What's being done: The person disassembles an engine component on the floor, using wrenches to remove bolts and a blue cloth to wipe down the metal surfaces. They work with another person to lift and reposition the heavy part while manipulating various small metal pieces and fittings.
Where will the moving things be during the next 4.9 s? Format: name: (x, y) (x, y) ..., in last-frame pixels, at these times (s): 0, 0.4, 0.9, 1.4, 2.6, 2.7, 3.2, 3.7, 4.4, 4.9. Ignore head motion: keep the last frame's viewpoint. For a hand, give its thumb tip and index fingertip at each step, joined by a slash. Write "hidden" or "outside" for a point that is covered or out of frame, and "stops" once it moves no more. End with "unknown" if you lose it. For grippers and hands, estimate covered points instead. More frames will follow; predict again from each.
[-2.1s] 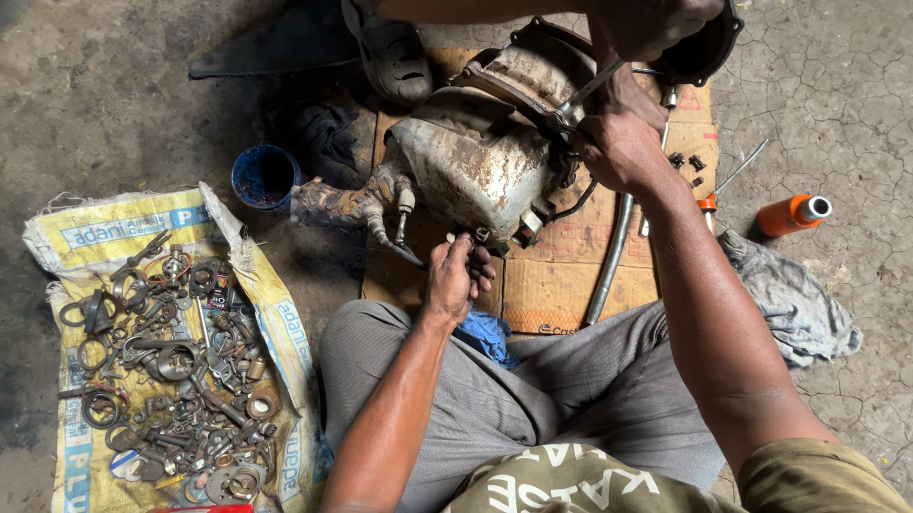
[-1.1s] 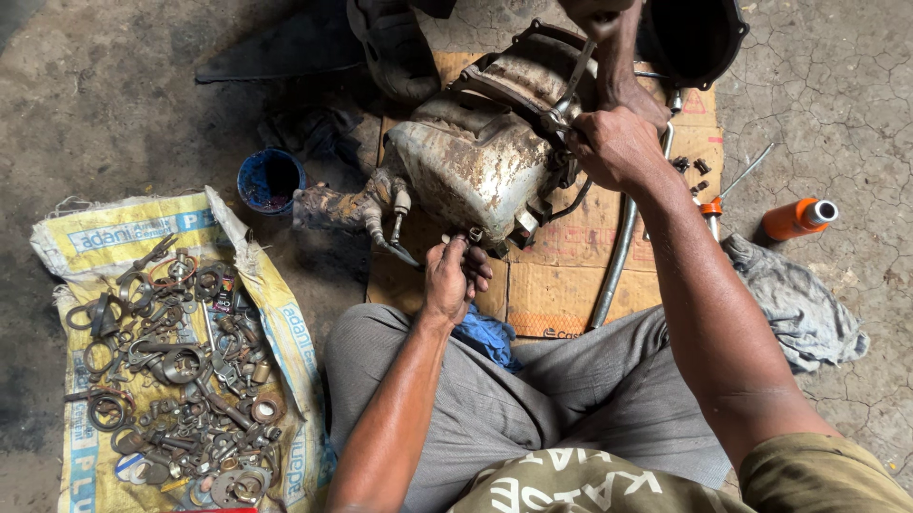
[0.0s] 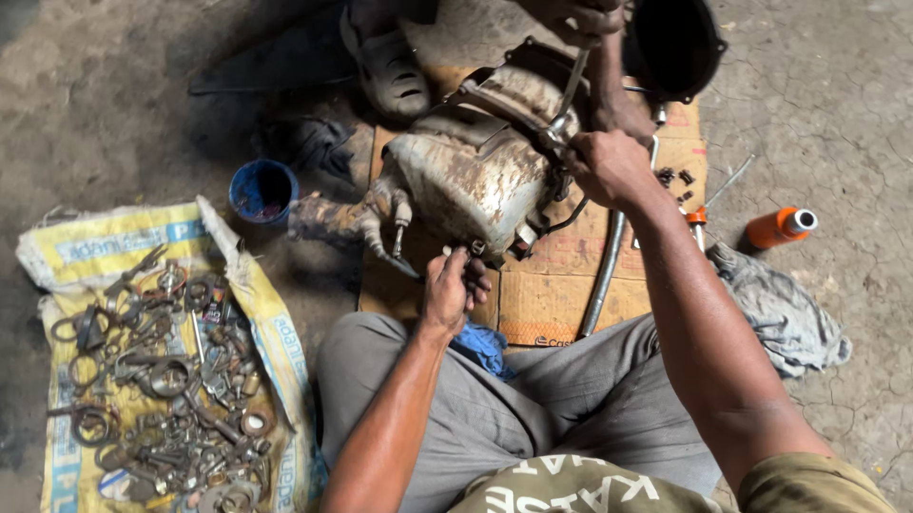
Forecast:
rusty metal engine component: (482, 157) (489, 159) (477, 190) (451, 200) (436, 199) (436, 199) (435, 201) (436, 196) (438, 183) (456, 180)
small open-end wrench: (561, 148) (576, 136) (631, 173) (624, 179) (582, 226) (584, 225) (598, 215) (579, 217) (567, 228) (547, 234)
left hand: (460, 246)/(477, 268) (454, 258)/(473, 280) (433, 293)/(461, 306) (415, 303)/(439, 310) (407, 305)/(429, 310) (407, 305)/(429, 309) (403, 304)/(427, 311) (408, 296)/(428, 298) (405, 287)/(428, 295) (411, 269)/(435, 284)
right hand: (571, 150)/(582, 167) (591, 155)/(590, 149) (639, 181)/(633, 178) (634, 184)/(627, 181) (578, 234)/(571, 194) (578, 231)/(573, 194) (591, 222)/(594, 217) (571, 219)/(570, 211) (573, 231)/(572, 236) (565, 247)/(559, 256)

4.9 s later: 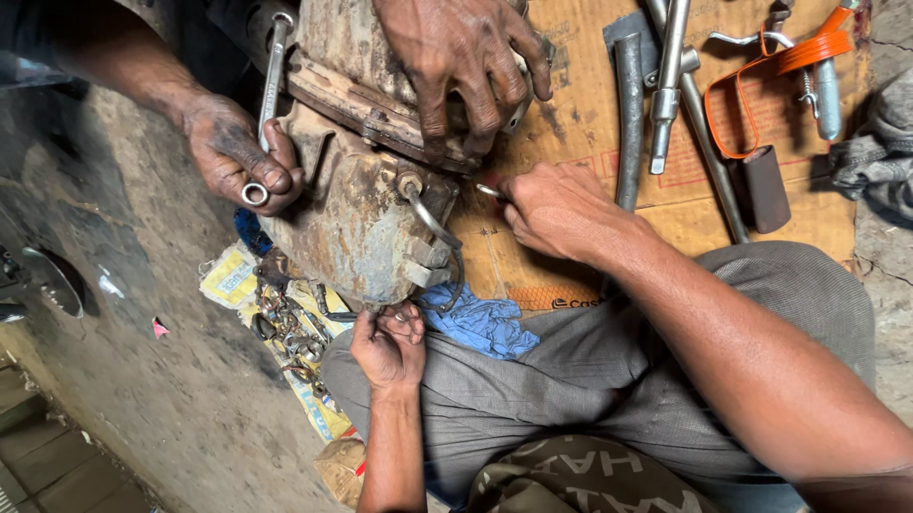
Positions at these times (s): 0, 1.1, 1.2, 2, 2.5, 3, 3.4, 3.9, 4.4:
rusty metal engine component: (382, 145) (388, 152) (390, 150) (387, 140) (384, 121) (376, 124) stops
small open-end wrench: (492, 192) (487, 184) (489, 183) (486, 177) (490, 159) (483, 158) (481, 160) (478, 156) (477, 153)
left hand: (365, 304)/(390, 309) (373, 311)/(384, 301) (375, 311)/(385, 300) (372, 306)/(383, 297) (377, 291)/(386, 280) (378, 297)/(382, 294) (377, 301)/(383, 297) (378, 298)/(380, 294) (376, 295)/(380, 289)
right hand: (520, 206)/(528, 207) (504, 202)/(521, 198) (503, 201)/(519, 196) (499, 191)/(511, 191) (502, 170)/(510, 176) (496, 170)/(506, 171) (491, 173)/(502, 172) (490, 171)/(501, 171) (483, 160)/(503, 172)

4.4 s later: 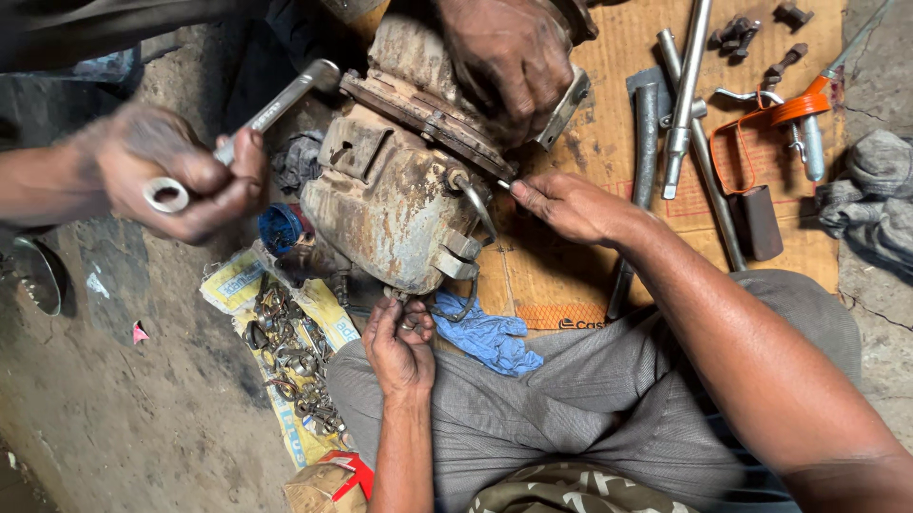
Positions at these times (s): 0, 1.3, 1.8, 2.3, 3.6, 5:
rusty metal engine component: (417, 145) (416, 124) (401, 135) (397, 150) (410, 103) (395, 74)
small open-end wrench: (505, 185) (554, 165) (597, 158) (597, 185) stops
left hand: (391, 302)/(395, 297) (402, 266)/(406, 264) (408, 264)/(413, 265) (409, 276)/(408, 272) (262, 204)/(262, 200) (179, 130)/(164, 148)
right hand: (514, 190)/(525, 205) (551, 189)/(566, 188) (616, 172)/(608, 158) outside outside outside

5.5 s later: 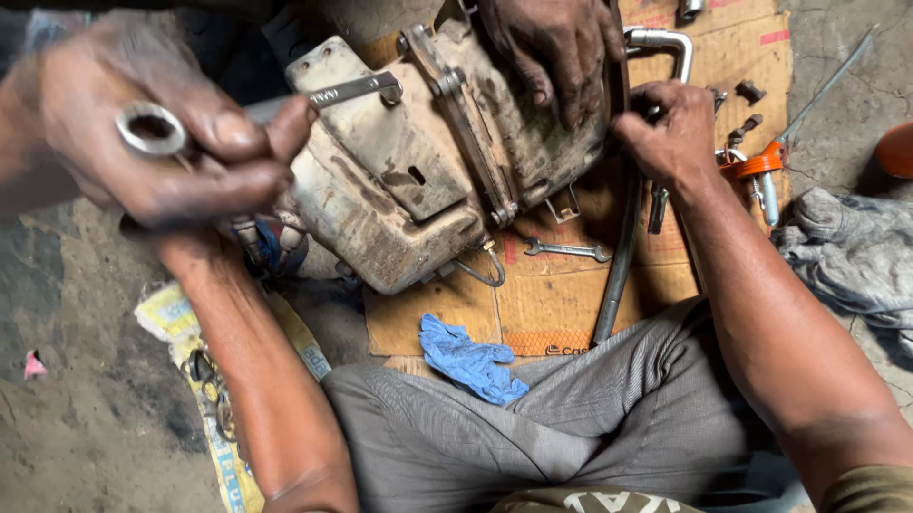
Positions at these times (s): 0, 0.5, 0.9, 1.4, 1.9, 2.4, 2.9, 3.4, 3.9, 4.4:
rusty metal engine component: (449, 140) (473, 171) (466, 251) (492, 327) (509, 349) (441, 272) (390, 261) (436, 249) (438, 258) (438, 258)
blue cloth: (469, 361) (469, 361) (469, 361) (469, 361) (469, 361) (469, 361) (469, 361) (469, 361) (469, 361) (502, 380)
left hand: (227, 185)/(239, 216) (171, 130)/(169, 112) (220, 252)/(185, 221) (272, 353)/(244, 311) (319, 412)/(289, 375) (246, 345)/(209, 306) (243, 345)/(220, 310) (313, 325)/(315, 299) (421, 335)/(421, 327) (498, 378)/(489, 361)
right hand: (621, 115)/(632, 99) (650, 219)/(641, 179) (670, 240)/(671, 221) (701, 200)/(675, 213) (714, 254)/(704, 253) (687, 171)/(686, 175) (581, 186)/(580, 191) (583, 214)/(580, 212) (577, 214)/(588, 201) (718, 187)/(677, 190)

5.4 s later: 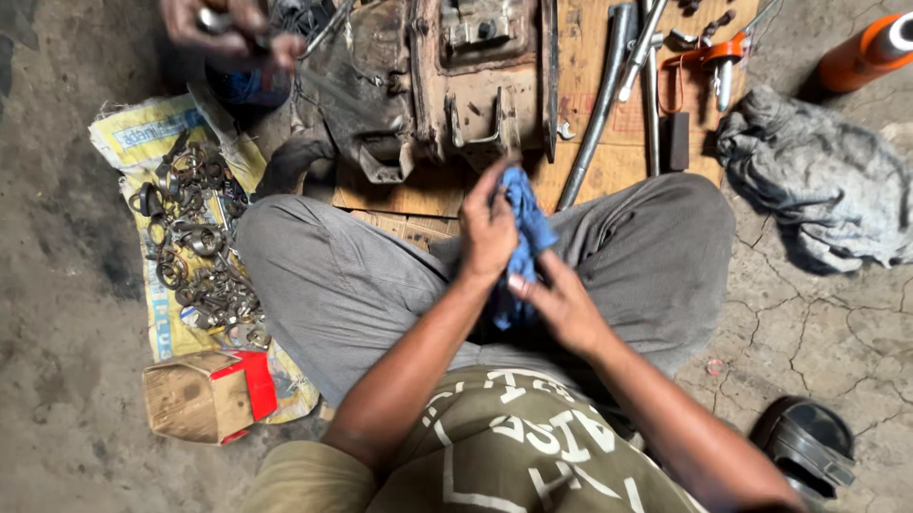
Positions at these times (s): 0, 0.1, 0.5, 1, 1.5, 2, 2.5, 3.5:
blue cloth: (519, 239) (514, 268) (573, 282) (556, 284) (552, 288) (484, 272) (467, 263) (507, 272)
left hand: (509, 192)/(519, 162) (512, 215)/(531, 192) (422, 216)/(429, 201) (419, 172)/(432, 155) (422, 186)/(419, 163) (474, 273)/(496, 227) (478, 253)/(472, 206) (490, 301)/(505, 249)
right hand: (518, 275)/(519, 232) (512, 286)/(530, 227) (583, 236)/(579, 249) (557, 242)/(558, 251) (576, 233)/(557, 231) (513, 241)/(525, 233) (612, 149)/(631, 119) (519, 264)/(527, 267)

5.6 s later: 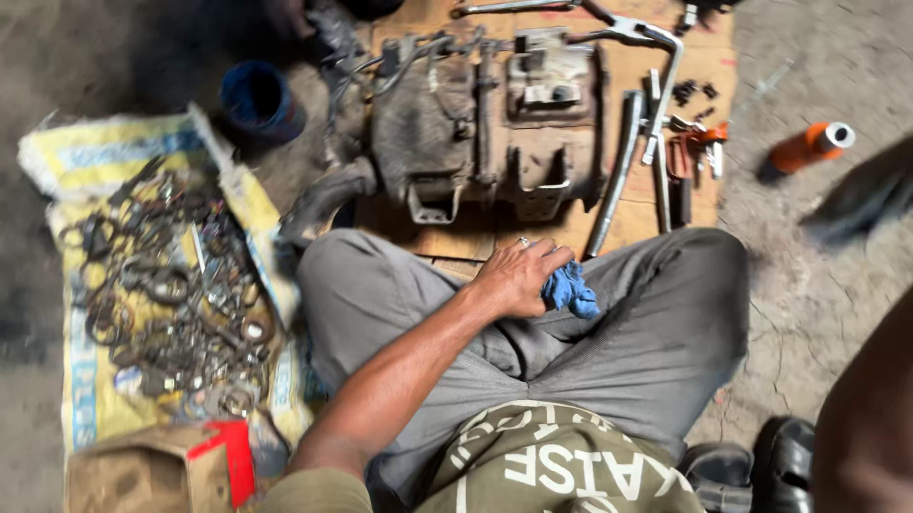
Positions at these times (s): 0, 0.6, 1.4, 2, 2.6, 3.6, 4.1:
blue cloth: (569, 289) (571, 297) (540, 226) (535, 250) (546, 243) (562, 241) (622, 211)
left hand: (545, 299)/(571, 260) (536, 305)/(569, 266) (539, 217)/(553, 198) (540, 222)/(569, 232) (562, 230)/(584, 238) (572, 241)/(579, 265) (572, 254)/(603, 231)

